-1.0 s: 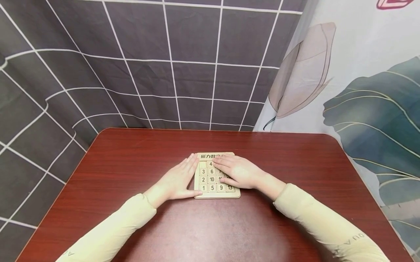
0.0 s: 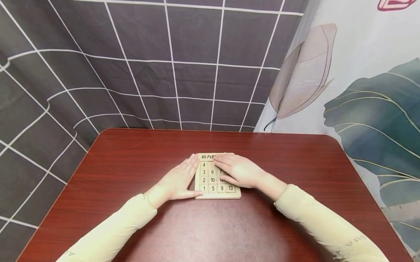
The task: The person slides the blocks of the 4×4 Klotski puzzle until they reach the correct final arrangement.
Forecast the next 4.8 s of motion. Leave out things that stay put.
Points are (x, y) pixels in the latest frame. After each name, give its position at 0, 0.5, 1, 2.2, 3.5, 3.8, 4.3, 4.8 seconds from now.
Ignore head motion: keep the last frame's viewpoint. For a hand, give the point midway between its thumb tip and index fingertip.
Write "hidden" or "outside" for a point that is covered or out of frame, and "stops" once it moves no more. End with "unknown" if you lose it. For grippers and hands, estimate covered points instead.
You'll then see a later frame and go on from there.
right hand: (219, 170) (226, 172) (219, 172) (232, 173) (236, 182) (235, 179) (234, 175) (235, 188)

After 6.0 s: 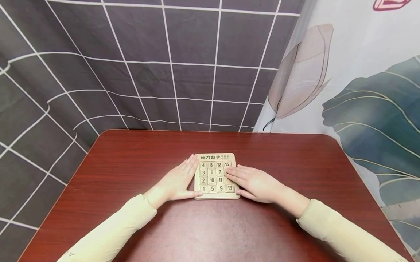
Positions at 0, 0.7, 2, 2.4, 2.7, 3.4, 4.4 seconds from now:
wooden number 13 tile: (230, 188) (230, 187) (229, 180) (229, 180) (229, 180) hidden hidden
wooden number 9 tile: (221, 188) (221, 188) (225, 189) (230, 188) hidden hidden hidden
right hand: (233, 185) (238, 198) (233, 200) (239, 199) (234, 200) (225, 199) (214, 199)

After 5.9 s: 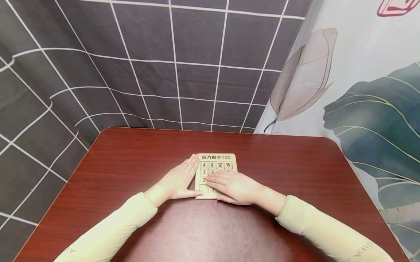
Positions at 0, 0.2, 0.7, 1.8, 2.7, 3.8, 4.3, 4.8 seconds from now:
wooden number 2 tile: (204, 180) (204, 180) (204, 184) (204, 189) stops
right hand: (214, 191) (214, 192) (214, 197) (212, 183) (212, 179) (215, 179) (216, 175) (210, 174)

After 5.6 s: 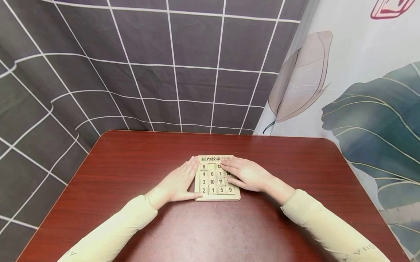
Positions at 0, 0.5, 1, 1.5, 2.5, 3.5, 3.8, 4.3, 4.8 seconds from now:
right hand: (227, 174) (223, 174) (220, 175) (233, 174) (230, 176) (234, 178) (234, 176) (236, 190) (235, 185)

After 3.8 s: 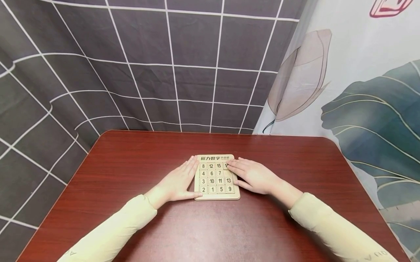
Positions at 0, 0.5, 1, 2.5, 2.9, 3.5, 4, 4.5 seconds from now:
wooden number 9 tile: (230, 189) (230, 189) (230, 189) (229, 181) stops
right hand: (233, 176) (235, 189) (235, 184) (235, 194) (230, 200) (238, 201) (231, 201) (225, 200)

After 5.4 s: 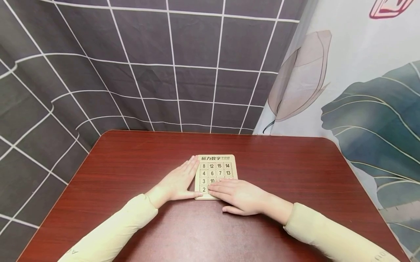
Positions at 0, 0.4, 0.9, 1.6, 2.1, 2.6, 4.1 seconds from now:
wooden number 2 tile: (204, 190) (206, 190) (213, 189) hidden hidden (213, 190) (213, 190)
wooden number 3 tile: (204, 181) (204, 181) (204, 181) (204, 181) (204, 189) stops
right hand: (218, 201) (216, 201) (223, 201) (213, 194) (215, 203) (213, 186) (211, 175)

